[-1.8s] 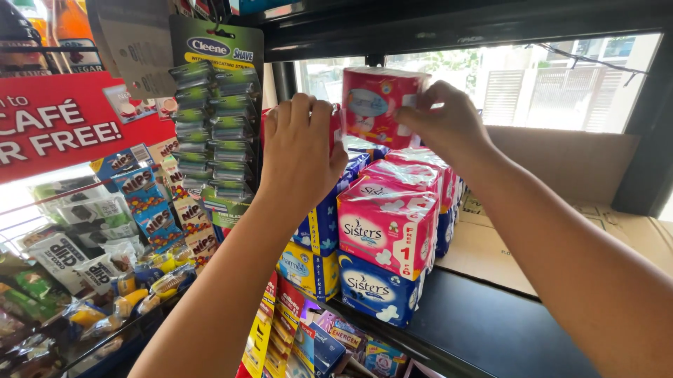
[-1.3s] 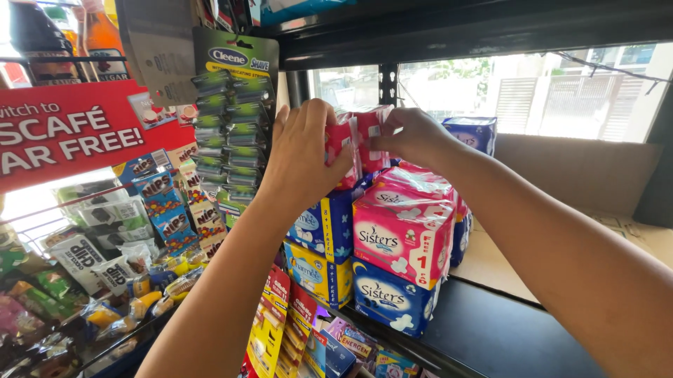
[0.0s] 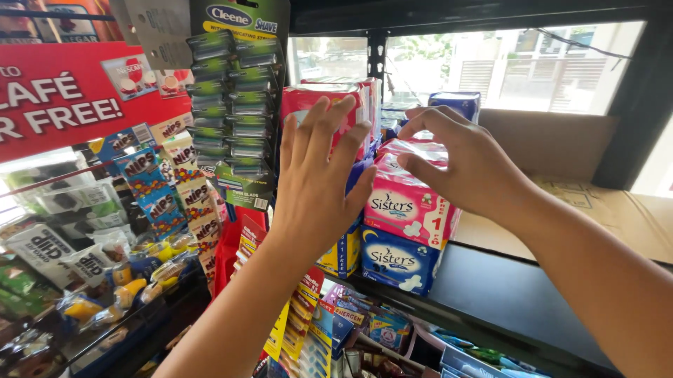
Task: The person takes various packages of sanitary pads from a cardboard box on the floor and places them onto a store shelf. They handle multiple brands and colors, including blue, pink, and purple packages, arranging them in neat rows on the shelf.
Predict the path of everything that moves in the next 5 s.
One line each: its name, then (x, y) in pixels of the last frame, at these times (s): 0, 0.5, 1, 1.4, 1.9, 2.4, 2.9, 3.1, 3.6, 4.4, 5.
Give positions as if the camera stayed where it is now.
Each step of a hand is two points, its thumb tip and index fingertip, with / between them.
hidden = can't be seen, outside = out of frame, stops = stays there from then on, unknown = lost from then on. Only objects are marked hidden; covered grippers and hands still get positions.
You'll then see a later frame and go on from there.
left hand: (370, 170)/(362, 123) (439, 249)/(440, 204) outside/(641, 335) outside unknown
right hand: (399, 164)/(406, 139) (457, 249)/(469, 206) outside/(671, 352) outside unknown

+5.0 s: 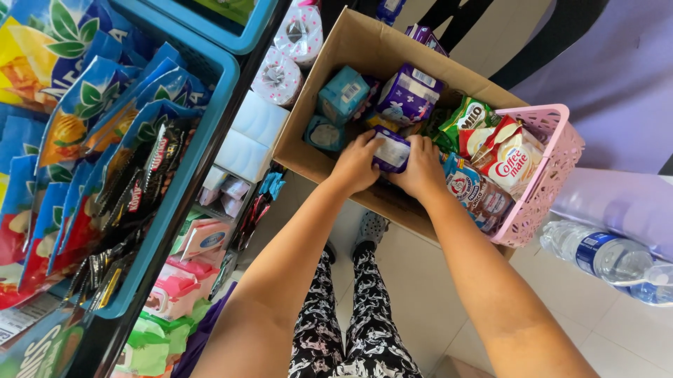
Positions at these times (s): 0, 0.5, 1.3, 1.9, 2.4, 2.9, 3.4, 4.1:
purple Charmee pad pack: (390, 150) (390, 155) (417, 181) outside outside hidden hidden hidden
left hand: (375, 166)/(383, 137) (372, 162)/(356, 127) (410, 210)/(386, 146) (433, 374)/(489, 278) outside/(267, 310) unknown
right hand: (386, 175)/(408, 140) (392, 162)/(423, 129) (460, 203)/(467, 194) (527, 352)/(655, 230) (499, 323)/(608, 248) unknown

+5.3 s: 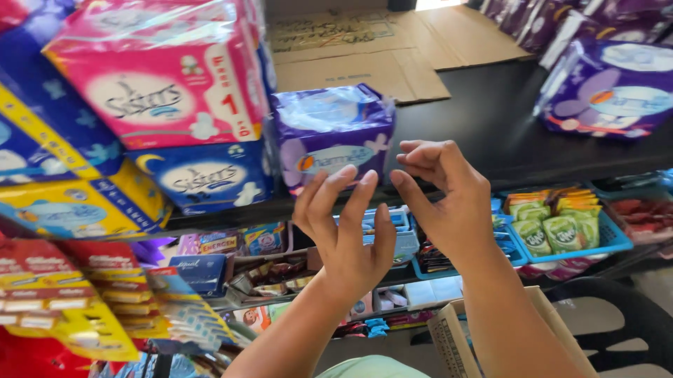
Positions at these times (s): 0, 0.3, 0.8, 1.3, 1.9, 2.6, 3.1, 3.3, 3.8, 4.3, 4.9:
purple Charmee pad pack: (610, 89) (610, 89) (610, 89) (600, 86) (635, 70) (476, 13) (361, 28) (353, 21) (306, 72) (310, 71) (322, 65)
left hand: (378, 204)/(368, 176) (470, 200)/(476, 164) (598, 121)/(614, 67) (594, 141)/(570, 66) (613, 134)/(603, 56) (449, 104)/(415, 23) (369, 118)/(337, 56) (364, 120)/(333, 62) (356, 129)/(334, 83) (360, 141)/(327, 101) (359, 149)/(300, 97)
right hand: (397, 176)/(412, 161) (489, 176)/(506, 164) (646, 145)/outside (617, 142)/outside (648, 128)/outside (477, 67)/(573, 18) (383, 61)/(420, 21) (369, 58)/(413, 21) (354, 84)/(342, 60) (340, 64)/(350, 38) (341, 84)/(338, 50)

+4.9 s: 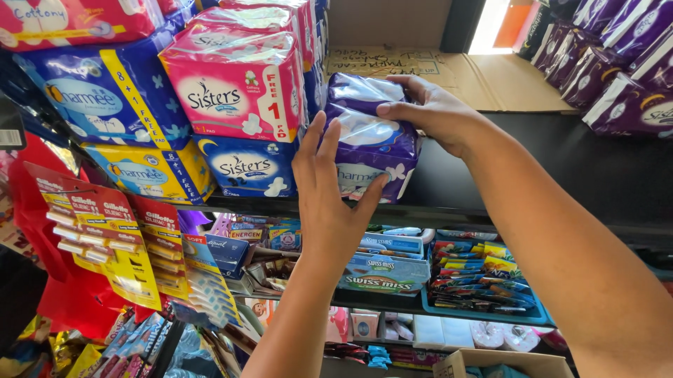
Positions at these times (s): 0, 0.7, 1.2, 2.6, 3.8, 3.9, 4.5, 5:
purple Charmee pad pack: (370, 154) (415, 158) (387, 156) (392, 162) stops
purple Charmee pad pack: (366, 93) (414, 95) (384, 95) (425, 95) stops
left hand: (383, 175)/(334, 121) (428, 186)/(386, 129) (403, 184)/(366, 129) (633, 311)/outside outside outside outside outside
right hand: (379, 113)/(384, 81) (430, 116)/(430, 86) (409, 100)/(407, 94) (641, 330)/outside outside outside outside outside

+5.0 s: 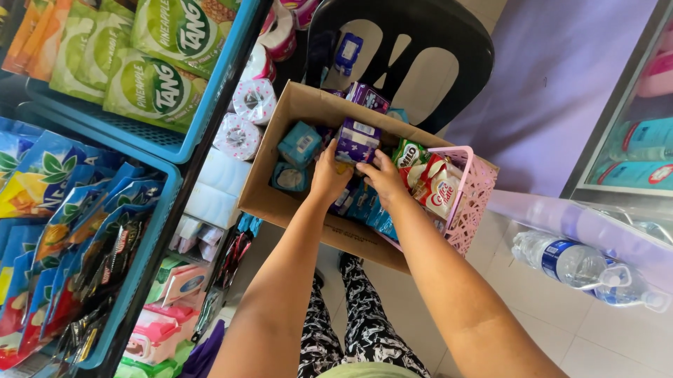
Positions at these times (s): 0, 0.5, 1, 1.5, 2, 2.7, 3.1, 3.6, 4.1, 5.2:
purple Charmee pad pack: (356, 143) (359, 144) (336, 174) hidden hidden hidden hidden hidden hidden hidden
left hand: (351, 170)/(333, 138) (349, 167)/(334, 132) (317, 205)/(286, 147) unknown
right hand: (359, 163)/(378, 148) (372, 153)/(389, 136) (380, 185)/(392, 137) unknown

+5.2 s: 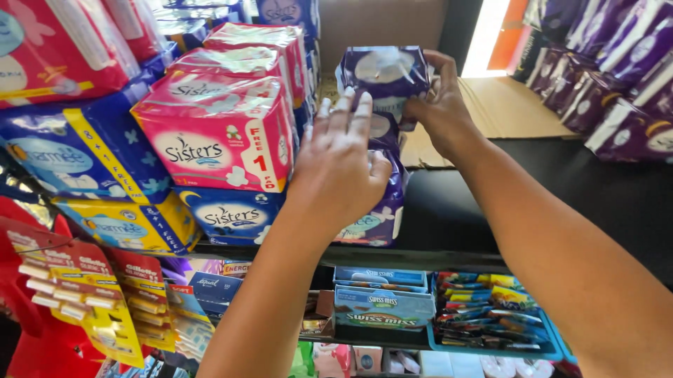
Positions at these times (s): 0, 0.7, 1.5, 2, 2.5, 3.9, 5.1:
purple Charmee pad pack: (384, 82) (344, 93) (355, 97) (355, 97) (355, 97) hidden hidden
left hand: (377, 155)/(361, 92) (374, 150)/(357, 112) (415, 191)/(412, 149) (564, 290)/(587, 236) outside outside outside
right hand: (407, 105)/(422, 48) (385, 144)/(377, 99) (431, 168)/(433, 130) (580, 291)/(596, 243) outside outside outside

